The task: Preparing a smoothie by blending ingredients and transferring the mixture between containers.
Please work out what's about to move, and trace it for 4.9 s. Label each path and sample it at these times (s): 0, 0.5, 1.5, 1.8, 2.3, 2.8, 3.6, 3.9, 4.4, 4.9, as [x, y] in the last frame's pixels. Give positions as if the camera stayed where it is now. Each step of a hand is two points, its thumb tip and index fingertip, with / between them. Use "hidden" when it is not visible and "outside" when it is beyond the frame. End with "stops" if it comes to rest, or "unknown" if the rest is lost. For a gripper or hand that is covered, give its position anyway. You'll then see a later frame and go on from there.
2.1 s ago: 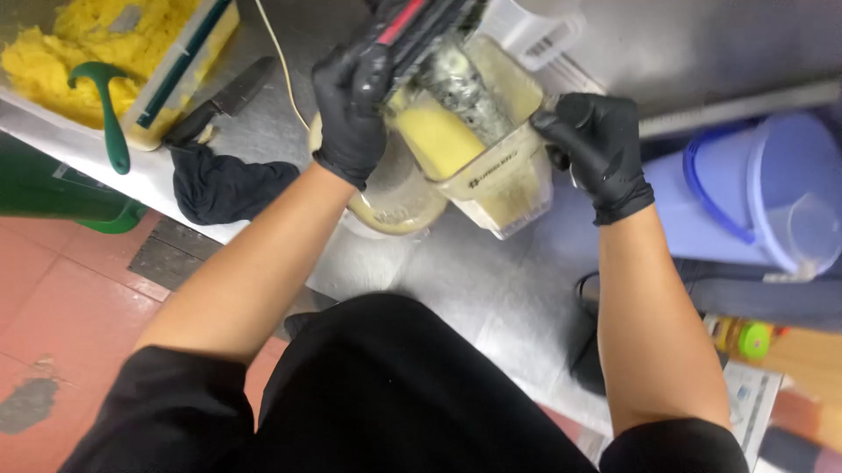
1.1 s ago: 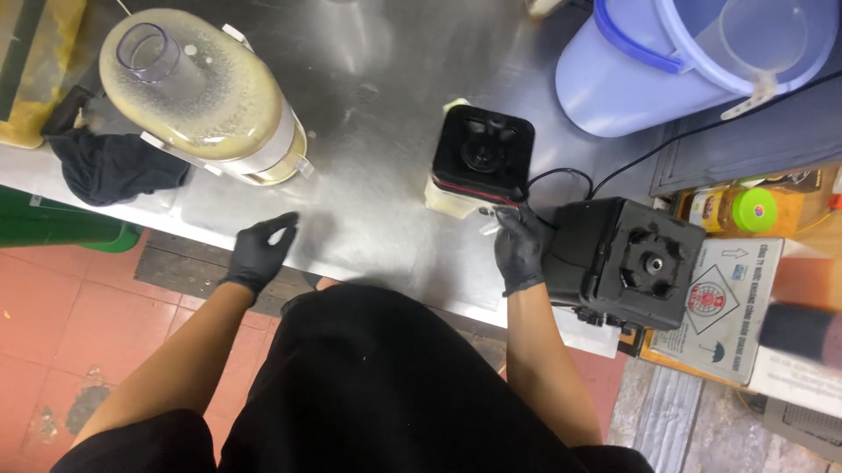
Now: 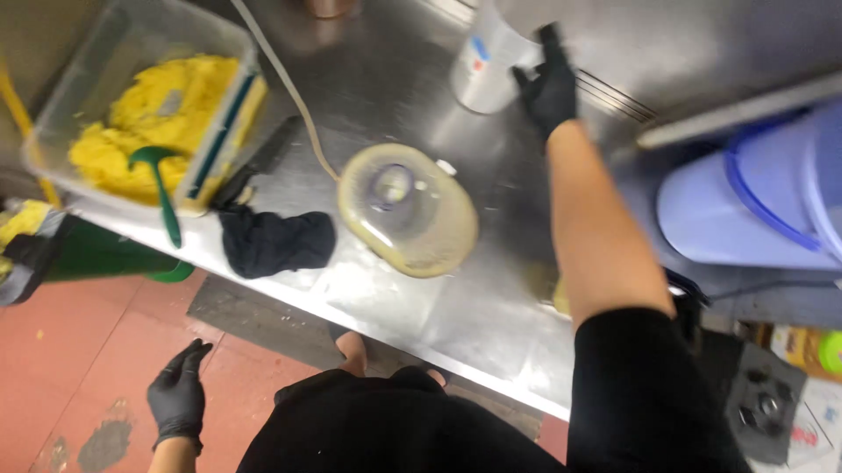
large translucent measuring pitcher: [497, 55] [541, 101] [571, 174] stops
left hand: [197, 355]/[206, 345] [206, 339]/[215, 332] [465, 186]/[448, 130] stops
right hand: [516, 69]/[544, 27] [548, 143]/[559, 139] [446, 268]/[445, 269] stops

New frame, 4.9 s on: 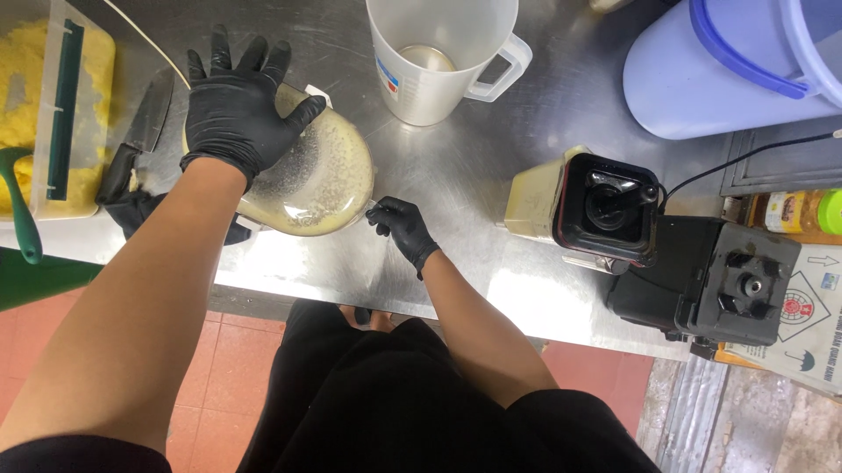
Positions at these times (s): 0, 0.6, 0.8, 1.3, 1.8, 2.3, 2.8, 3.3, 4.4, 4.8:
small clear juice cup: [371, 204] [365, 213] [366, 216] [369, 214] [389, 214] [428, 203] [506, 94] outside outside [456, 55]
right hand: [371, 213]/[371, 219] [374, 216]/[371, 220] [375, 219]/[373, 223] [390, 229]/[389, 233] [417, 240]/[414, 245] [455, 238]/[447, 244] [555, 146]/[537, 149] outside [516, 23]/[518, 17] [514, 122]/[499, 120]

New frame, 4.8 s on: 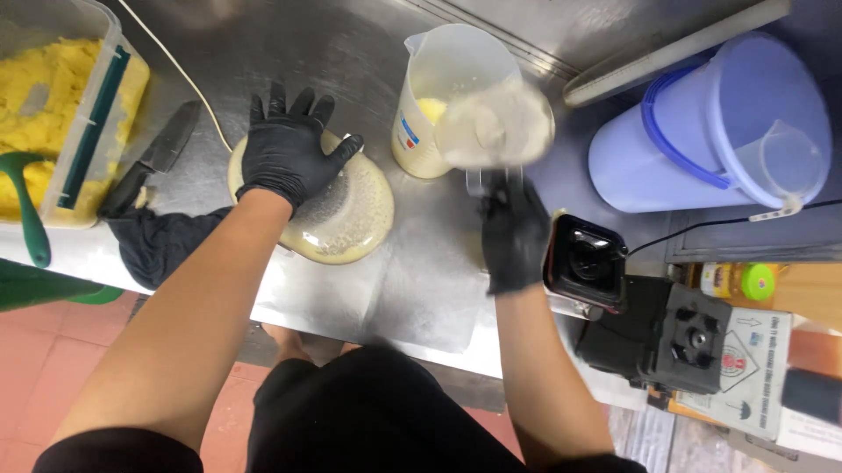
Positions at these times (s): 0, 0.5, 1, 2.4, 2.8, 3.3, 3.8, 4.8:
clear blender jar: [550, 269] [550, 269] [550, 269] [376, 180] [363, 179] [359, 180] stops
black and red blender lid with tamper: [587, 261] [587, 261] [587, 261] [88, 4] outside outside outside outside
small clear juice cup: [495, 127] [393, 236] [395, 241] hidden hidden hidden hidden hidden
left hand: [356, 142]/[323, 92] [361, 141]/[332, 100] [355, 136]/[329, 98] [223, 113]/[212, 24] [236, 106]/[215, 19] [246, 105]/[216, 20] [239, 106]/[210, 15] [218, 98]/[202, 15]
right hand: [517, 179]/[505, 176] [417, 231]/[413, 238] [552, 314]/[568, 306] [392, 161]/[435, 139] [382, 162]/[425, 137] [376, 164]/[419, 140] stops

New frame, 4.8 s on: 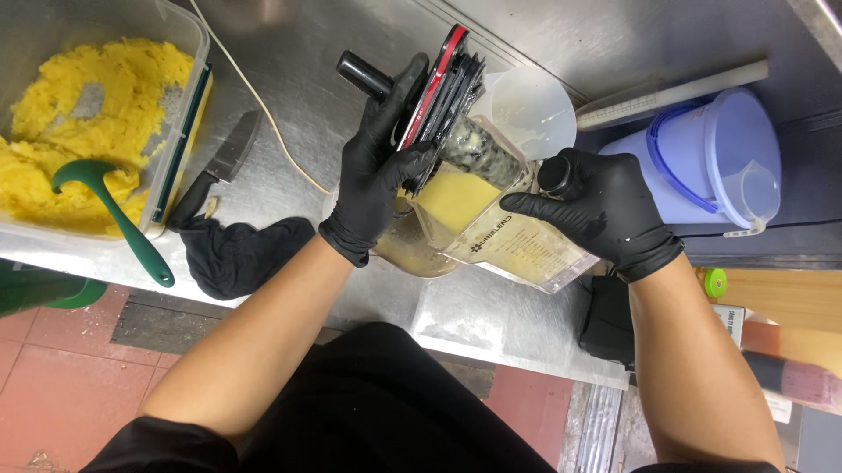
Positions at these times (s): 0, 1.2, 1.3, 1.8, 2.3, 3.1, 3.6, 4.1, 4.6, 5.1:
clear blender jar: [503, 221] [507, 219] [507, 220] [509, 221] [511, 224] [517, 227] [521, 228] [523, 228] [527, 230] [529, 231]
black and red blender lid with tamper: [438, 97] [437, 99] [437, 98] [437, 95] [435, 97] [437, 95] [435, 93] [428, 97] [423, 100] [417, 106]
left hand: [424, 150]/[411, 76] [424, 148]/[409, 74] [423, 145]/[410, 77] [416, 149]/[405, 77] [414, 150]/[405, 74] [422, 147]/[405, 74] [421, 146]/[400, 73] [409, 140]/[397, 73] [398, 141]/[391, 74] [391, 141]/[391, 68]
right hand: [512, 207]/[551, 191] [512, 207]/[548, 182] [513, 208]/[546, 184] [512, 208]/[550, 182] [510, 209]/[549, 180] [512, 207]/[554, 179] [512, 206]/[551, 184] [509, 207]/[545, 173] [501, 206]/[537, 171] [491, 202]/[534, 177]

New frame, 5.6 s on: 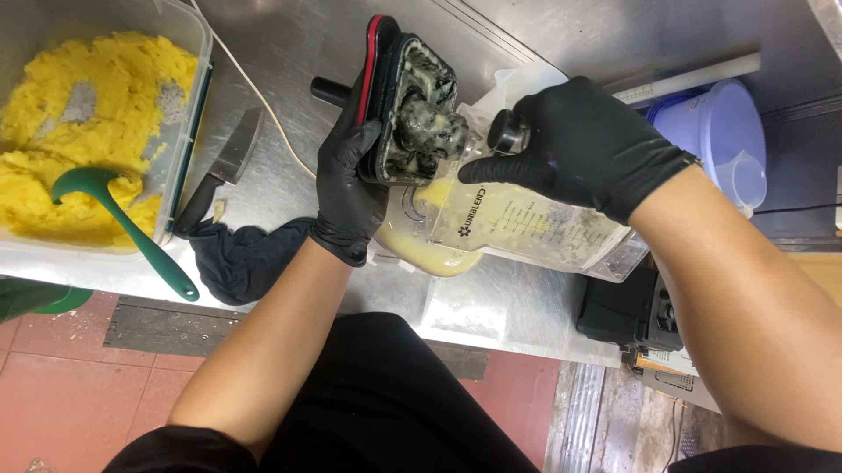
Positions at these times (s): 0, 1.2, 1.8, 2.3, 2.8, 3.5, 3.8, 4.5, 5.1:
clear blender jar: [529, 214] [464, 215] [565, 294] [574, 258] [582, 256] stops
black and red blender lid with tamper: [401, 102] [395, 116] [625, 260] [630, 257] [640, 261] stops
black cloth: [245, 260] [245, 260] [245, 260] [245, 260] [237, 246] [460, 271] [424, 267] [399, 130] [513, 196]
left hand: [370, 130]/[375, 81] [359, 156]/[372, 122] [557, 298]/[580, 273] [336, 260]/[314, 250] [304, 249]/[284, 224] [473, 276]/[471, 247] [364, 336]/[362, 313] [292, 416]/[289, 392] [433, 176]/[426, 136]
right hand: [469, 177]/[504, 137] [428, 171]/[468, 142] [607, 300]/[600, 300] [600, 298]/[600, 293] [555, 350]/[547, 344] [475, 319]/[479, 310] [411, 257]/[434, 218] [387, 148]/[378, 123] [491, 190]/[495, 182]

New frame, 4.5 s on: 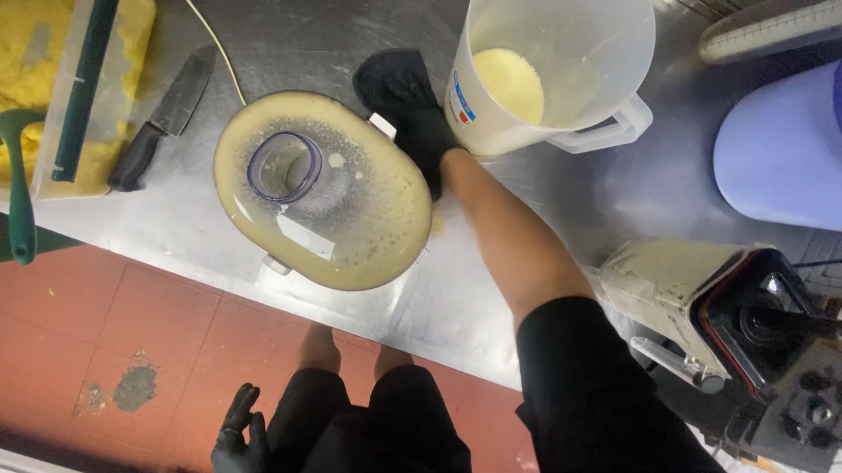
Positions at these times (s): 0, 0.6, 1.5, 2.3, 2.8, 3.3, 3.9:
black cloth: [397, 95] [564, 184] [486, 224] [365, 81] [443, 248] [367, 299] [379, 322]
left hand: [259, 417]/[257, 391] [350, 165]/[315, 105] [349, 162]/[328, 116] [346, 164]/[325, 111] [342, 172]/[329, 129] [326, 186]/[328, 147] [324, 193]/[326, 153]
right hand: [387, 119]/[378, 87] [539, 174]/[548, 163] [453, 265]/[470, 210] [372, 96]/[363, 70] [436, 263]/[428, 234] [358, 335]/[353, 297] [344, 332]/[343, 291]

